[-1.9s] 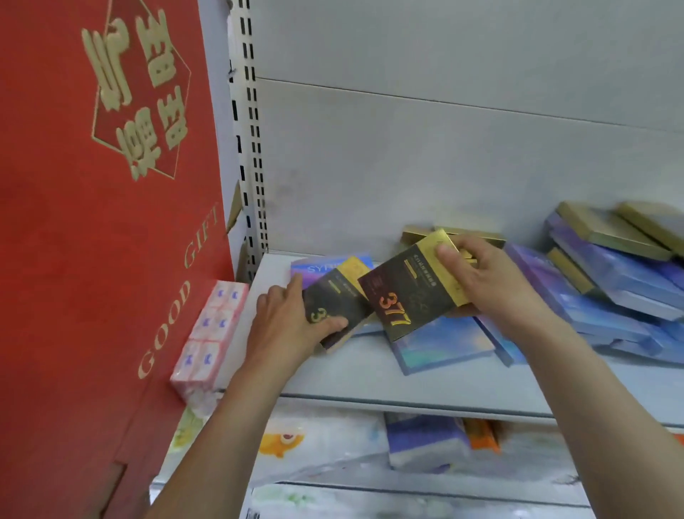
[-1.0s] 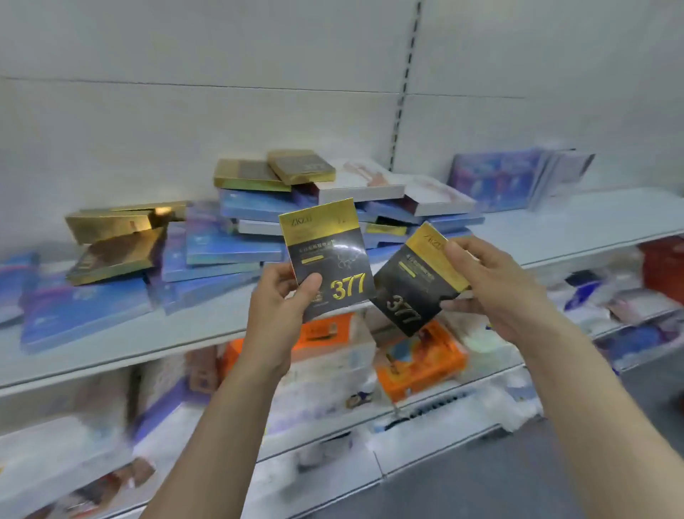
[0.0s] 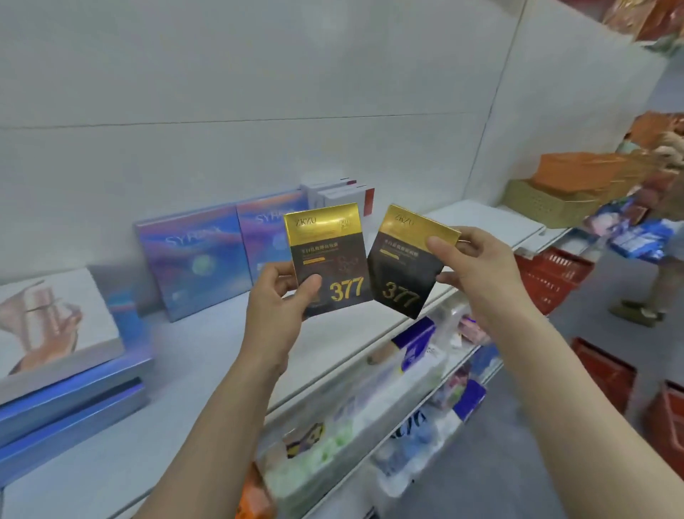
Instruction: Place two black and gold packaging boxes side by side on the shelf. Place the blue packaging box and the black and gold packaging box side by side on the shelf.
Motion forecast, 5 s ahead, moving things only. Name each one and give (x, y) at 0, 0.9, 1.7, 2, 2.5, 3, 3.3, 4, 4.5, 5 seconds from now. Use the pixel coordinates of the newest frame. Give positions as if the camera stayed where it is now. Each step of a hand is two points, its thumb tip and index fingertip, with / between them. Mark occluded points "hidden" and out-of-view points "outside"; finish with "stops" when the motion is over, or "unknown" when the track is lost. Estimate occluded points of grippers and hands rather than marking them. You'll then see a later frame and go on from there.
black and gold 377 box: (408, 260) (384, 217) (366, 217) (368, 215) (373, 210) hidden hidden hidden hidden hidden
black and gold 377 box: (328, 259) (371, 216) (387, 207) (400, 196) (387, 210) (374, 215) (373, 217) (375, 219) (375, 219) hidden
left hand: (316, 276)/(304, 268) (366, 231)/(357, 229) (379, 222)/(371, 218) (388, 210)/(376, 207) (363, 217)/(349, 184) (363, 216)/(348, 184) (363, 216)/(349, 184) (374, 183)/(343, 159) (186, 432)/(69, 391) unknown
right hand: (432, 236)/(438, 233) (396, 195)/(395, 192) (374, 200)/(375, 186) (399, 190)/(390, 186) (386, 207)/(384, 203) (373, 212)/(374, 201) (372, 213)/(372, 206) (391, 159)/(380, 138) (265, 310)/(208, 260) unknown

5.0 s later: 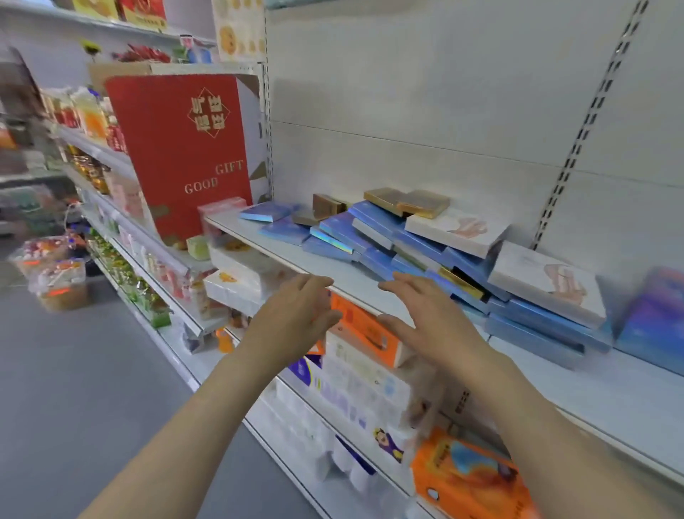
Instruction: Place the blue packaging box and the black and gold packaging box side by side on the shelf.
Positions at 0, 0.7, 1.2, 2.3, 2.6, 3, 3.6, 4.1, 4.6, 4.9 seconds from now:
blue holographic SYRINX box: (267, 212) (267, 212) (267, 212) (254, 213) (251, 212) (263, 204) (257, 206) (252, 213) (264, 211) (302, 231)
black and gold 377 box: (307, 217) (307, 217) (307, 217) (307, 217) (307, 217) (307, 217) (292, 215) (281, 208) (287, 196) (323, 223)
left hand: (343, 310)/(331, 283) (255, 212)/(254, 201) (245, 212)/(259, 210) (234, 214)/(236, 208) (230, 204)/(226, 208) (242, 200)/(245, 199) (237, 197)/(241, 195) (233, 200)/(237, 198) (242, 196)/(248, 196) (276, 211)/(282, 211)
right hand: (377, 313)/(377, 279) (278, 208)/(285, 200) (264, 210)/(283, 207) (250, 215)/(277, 207) (249, 208)/(270, 194) (274, 196)/(292, 187) (289, 216)/(315, 218) (277, 211)/(309, 200) (298, 188)/(309, 185) (337, 212)/(351, 208)

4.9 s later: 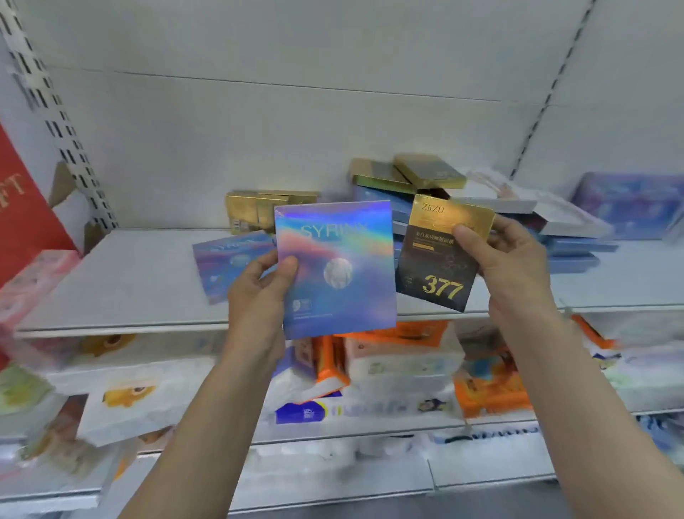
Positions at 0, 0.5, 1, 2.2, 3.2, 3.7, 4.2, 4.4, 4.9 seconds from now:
blue holographic SYRINX box: (337, 270) (603, 302) outside (601, 210) stops
black and gold 377 box: (442, 253) outside outside outside outside outside outside outside outside
left hand: (293, 260)/(292, 253) (576, 287)/(562, 278) outside/(670, 220) (590, 203)/(584, 195) outside outside outside stops
right hand: (455, 229)/(470, 216) outside outside outside outside outside outside outside outside

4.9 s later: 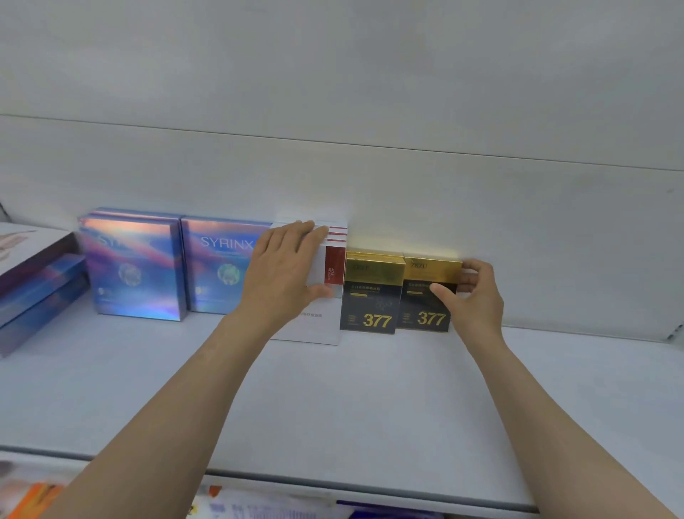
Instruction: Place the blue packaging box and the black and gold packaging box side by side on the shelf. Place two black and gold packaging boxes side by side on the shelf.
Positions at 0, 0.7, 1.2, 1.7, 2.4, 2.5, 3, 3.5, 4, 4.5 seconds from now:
left hand: (331, 288)/(319, 228) (318, 264)/(301, 205) outside outside outside outside outside outside outside outside
right hand: (432, 284)/(461, 263) (435, 257)/(469, 227) outside outside outside outside outside outside outside outside

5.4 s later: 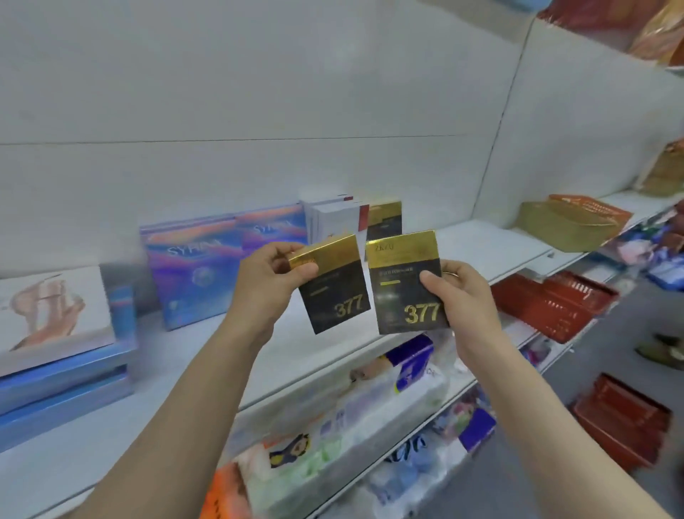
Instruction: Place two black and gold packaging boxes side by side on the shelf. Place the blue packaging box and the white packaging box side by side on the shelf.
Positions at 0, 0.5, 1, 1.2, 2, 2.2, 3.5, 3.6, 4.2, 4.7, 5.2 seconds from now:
black and gold 377 box: (407, 281) (430, 231) (401, 228) (396, 228) (398, 220) stops
black and gold 377 box: (331, 282) (376, 242) (389, 242) (395, 243) (406, 237) (398, 219) (377, 232) stops
left hand: (315, 265)/(304, 250) (365, 224)/(353, 218) (376, 223)/(366, 220) (381, 225)/(372, 222) (392, 220)/(381, 215) (379, 212)/(361, 200) (352, 229)/(342, 199) (357, 227)/(343, 197) (327, 236)/(285, 208) outside unknown
right hand: (423, 273)/(427, 264) (442, 221)/(441, 217) (406, 219)/(405, 216) (402, 220)/(402, 218) (405, 223)/(398, 216) (401, 208)/(398, 204) (371, 230)/(380, 218) (375, 227)/(381, 218) (363, 195)/(342, 172) outside unknown

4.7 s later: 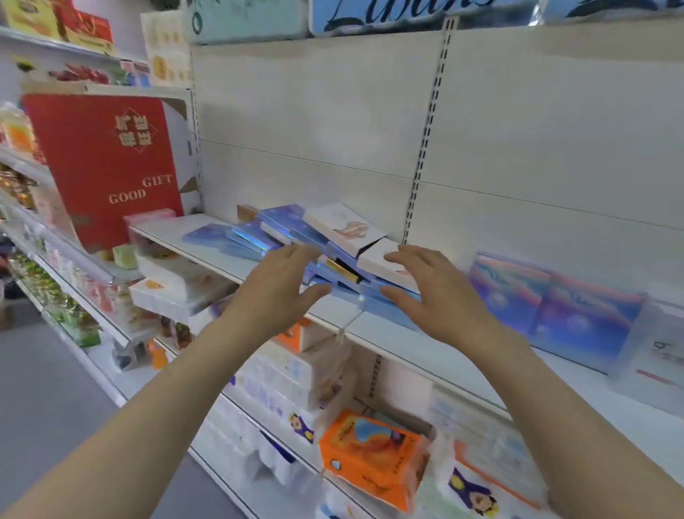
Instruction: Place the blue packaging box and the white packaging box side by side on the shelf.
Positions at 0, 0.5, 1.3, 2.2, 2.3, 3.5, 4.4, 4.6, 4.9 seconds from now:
blue holographic SYRINX box: (291, 223) (291, 223) (273, 212) (236, 211) (238, 211) (298, 241) (528, 330) (542, 324) (556, 326)
white box with red stripe: (276, 234) (276, 234) (276, 234) (274, 217) (274, 221) (346, 253) (632, 403) (649, 395) outside
left hand: (329, 282)/(322, 248) (226, 248)/(222, 227) (256, 203)/(254, 200) (214, 201)/(219, 196) (215, 201)/(220, 196) (261, 227)/(265, 215) (490, 308)/(491, 288) (511, 306)/(510, 287) (531, 311)/(529, 292)
right hand: (384, 285)/(386, 254) (258, 244)/(265, 228) (255, 210)/(259, 208) (256, 207)/(270, 207) (261, 212)/(285, 206) (326, 240)/(345, 240) (652, 391)/(669, 392) (680, 384)/outside outside

